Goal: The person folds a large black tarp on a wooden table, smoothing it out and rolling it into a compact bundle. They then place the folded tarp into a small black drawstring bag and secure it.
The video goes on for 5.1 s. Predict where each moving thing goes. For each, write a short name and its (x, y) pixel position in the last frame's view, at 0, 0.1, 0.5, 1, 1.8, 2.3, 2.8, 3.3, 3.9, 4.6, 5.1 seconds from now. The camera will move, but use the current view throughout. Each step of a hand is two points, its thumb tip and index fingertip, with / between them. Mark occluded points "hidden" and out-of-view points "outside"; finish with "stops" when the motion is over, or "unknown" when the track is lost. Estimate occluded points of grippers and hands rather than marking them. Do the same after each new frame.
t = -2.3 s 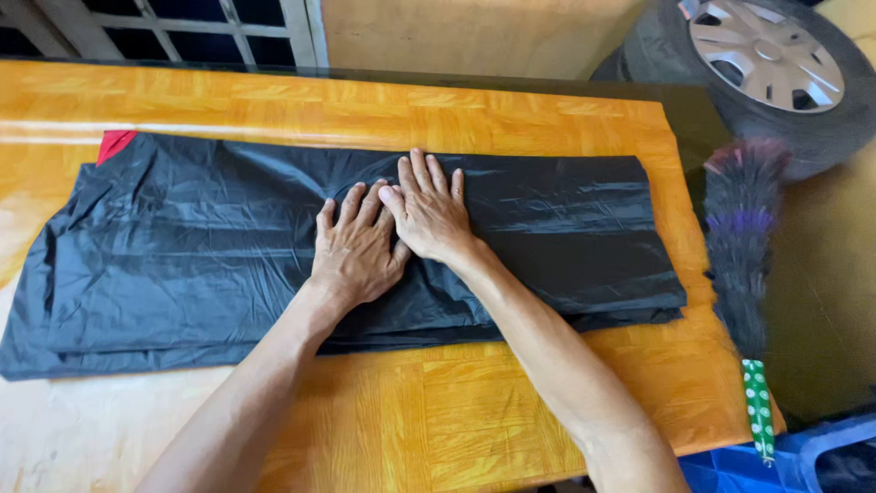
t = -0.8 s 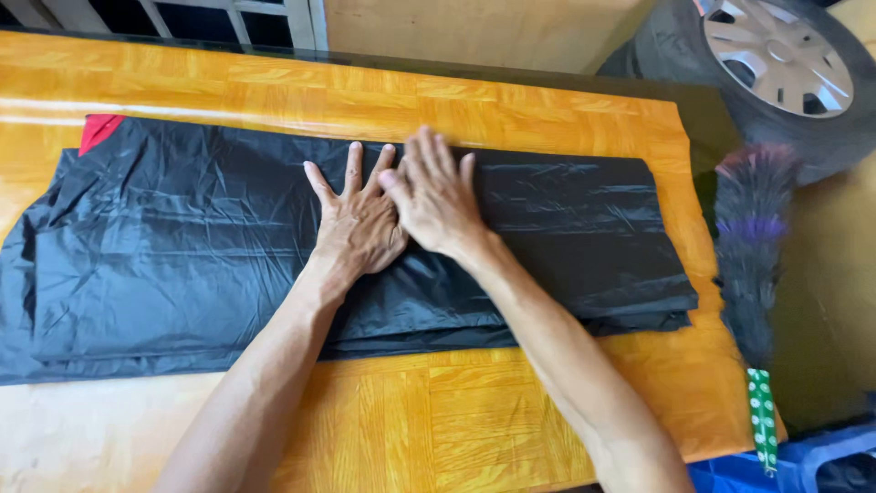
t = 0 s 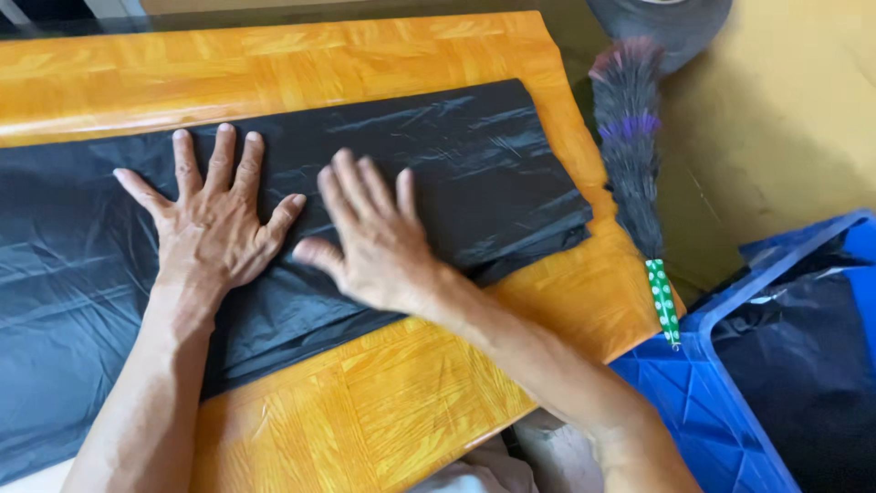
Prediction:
black tarp with red corner: (253, 246) (255, 243) (251, 248) (204, 260) (216, 257) (244, 262) (251, 257) (243, 254) (252, 254) (234, 256) (238, 260)
left hand: (300, 200)/(256, 135) (300, 199)/(256, 135) (299, 199)/(255, 135) (296, 197)/(249, 136) (263, 199)/(242, 137) (191, 171)/(151, 132) (26, 164)/outside (31, 169)/outside (245, 217)/(162, 178) (62, 244)/outside (213, 279)/(100, 245)
right hand: (298, 251)/(325, 170) (307, 264)/(326, 187) (497, 204)/(532, 163) (369, 356)/(360, 302) (195, 159)/(231, 118) (205, 172)/(225, 123) (207, 176)/(224, 124) (213, 176)/(228, 122) (223, 173)/(229, 125) (221, 173)/(228, 123) (210, 172)/(224, 124)

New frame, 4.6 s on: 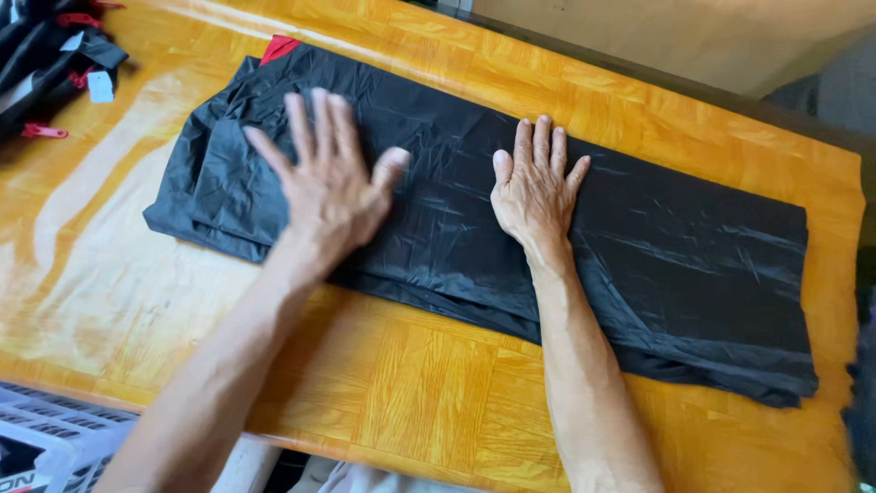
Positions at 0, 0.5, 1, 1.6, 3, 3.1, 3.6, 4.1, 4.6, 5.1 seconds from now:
black tarp with red corner: (472, 219) (474, 224) (480, 227) (482, 225) (448, 212) (449, 213) (453, 226) (453, 257) (458, 267) (452, 265)
left hand: (403, 150)/(336, 94) (461, 227)/(413, 162) (271, 170)/(222, 133) (439, 174)/(406, 101) (536, 307)/(522, 245) (538, 321)/(522, 248) (536, 334)/(522, 245) (512, 343)/(508, 284) (467, 309)/(472, 264) (448, 309)/(463, 272)
right hand: (500, 156)/(525, 123) (498, 151)/(524, 123) (498, 153)/(523, 126) (498, 157)/(526, 123) (525, 141)/(534, 121) (530, 139)/(532, 121) (543, 205)/(551, 193) (484, 321)/(509, 302) (502, 308)/(507, 322) (500, 318)/(490, 315)

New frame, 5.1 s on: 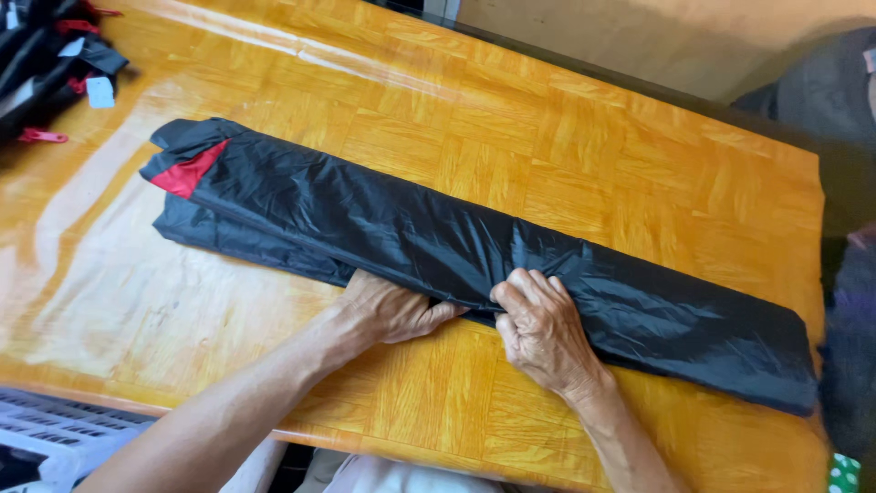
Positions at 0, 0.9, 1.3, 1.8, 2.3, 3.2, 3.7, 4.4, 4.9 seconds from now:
black tarp with red corner: (458, 260) (471, 263) (475, 262) (470, 260) (478, 263) (469, 260) (455, 258) (483, 260) (460, 257)
left hand: (456, 302)/(467, 268) (330, 262)/(304, 254) (466, 276)/(481, 256) (445, 276)/(475, 255) (442, 286)/(476, 263) (447, 296)/(473, 263) (504, 264)/(505, 229) (540, 315)/(551, 235) (538, 297)/(541, 229)
right hand: (506, 309)/(497, 306) (510, 314)/(500, 306) (504, 312)/(504, 303) (472, 334)/(500, 295) (652, 342)/(645, 328) (489, 245)/(503, 201) (491, 258)/(513, 205) (708, 307)/(750, 286) (561, 271)/(588, 231)

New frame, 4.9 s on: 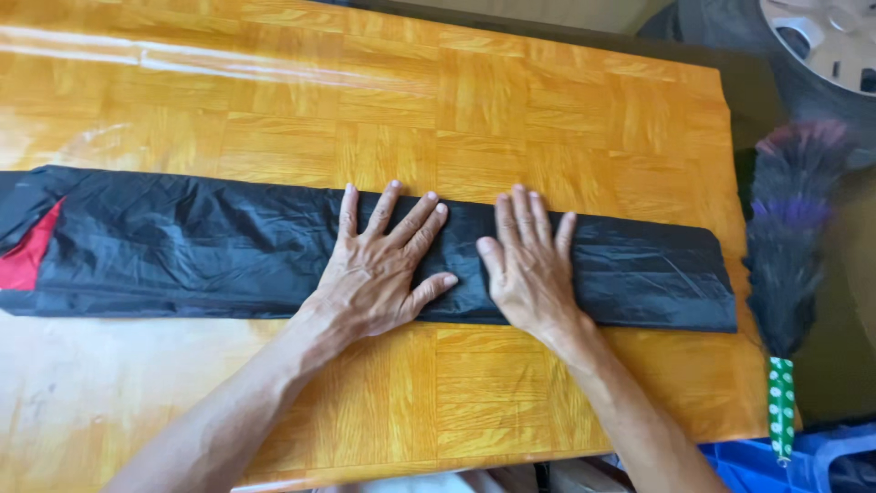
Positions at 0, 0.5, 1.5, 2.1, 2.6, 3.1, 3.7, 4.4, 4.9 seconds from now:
black tarp with red corner: (370, 256) (369, 259) (356, 255) (345, 251) (342, 260) (350, 262) (393, 263) (397, 260) (415, 263)
left hand: (456, 281)/(445, 207) (346, 257)/(320, 194) (229, 243)/(211, 188) (194, 237)/(163, 184) (144, 221)/(103, 170) (135, 220)/(97, 166) (145, 225)/(102, 172) (469, 257)/(473, 204) (490, 282)/(488, 214)
right hand: (481, 244)/(501, 197) (424, 246)/(429, 196) (211, 242)/(214, 189) (208, 255)/(200, 191) (153, 285)/(156, 201) (177, 287)/(187, 197) (421, 258)/(442, 193) (465, 247)/(479, 195) (625, 244)/(654, 209)

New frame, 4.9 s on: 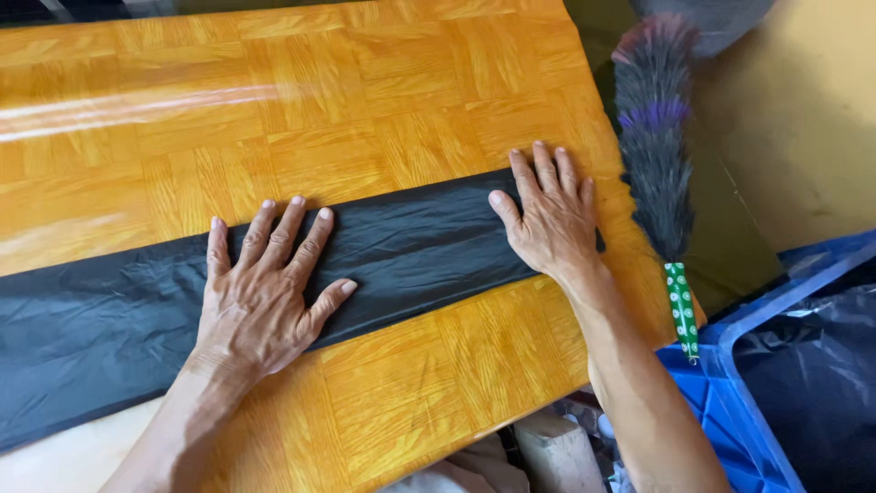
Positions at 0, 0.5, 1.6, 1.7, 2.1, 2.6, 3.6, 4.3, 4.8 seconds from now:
black tarp with red corner: (267, 290) (294, 277) (290, 278) (280, 277) (193, 305) (186, 308) (169, 312) (138, 326) (144, 323)
left hand: (350, 286)/(328, 214) (485, 267)/(479, 202) (480, 270)/(474, 200) (477, 270)/(474, 199) (364, 133)/(408, 130) (433, 204)/(425, 146) (390, 243)/(395, 220) (391, 249)/(393, 222) (382, 272)/(381, 217)
right hand: (495, 198)/(516, 153) (499, 191)/(524, 149) (488, 219)/(519, 205) (498, 230)/(517, 217) (482, 276)/(439, 214) (419, 230)/(414, 169) (398, 258)/(443, 182) (400, 256)/(438, 188) (405, 251)/(437, 182)

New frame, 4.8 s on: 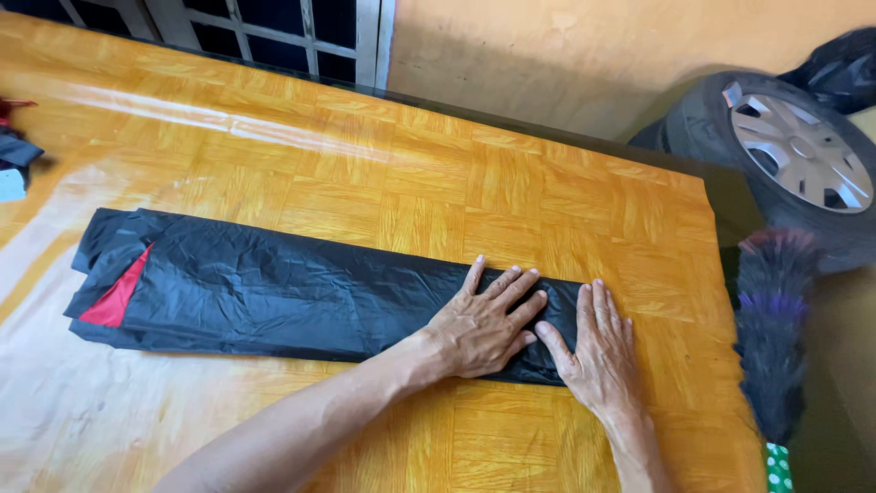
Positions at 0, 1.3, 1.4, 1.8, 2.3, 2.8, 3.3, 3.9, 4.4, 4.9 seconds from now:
black tarp with red corner: (335, 301) (366, 303) (364, 303) (351, 301) (341, 303) (370, 301) (361, 300) (322, 303) (289, 301) (270, 296)
left hand: (534, 338)/(546, 297) (529, 353)/(540, 300) (533, 356)/(541, 299) (497, 328)/(476, 270) (488, 333)/(500, 273) (524, 327)/(535, 292) (530, 336)/(528, 296) (501, 316)/(495, 312) (473, 279)/(501, 271) (481, 235)/(460, 204)
right hand: (544, 330)/(585, 288) (544, 318)/(560, 281) (531, 307)/(535, 271) (518, 308)/(522, 270) (518, 307)/(523, 270) (531, 304)/(551, 260) (547, 308)/(578, 269) (606, 372)/(561, 319) (511, 341)/(529, 324) (489, 376)/(457, 294)

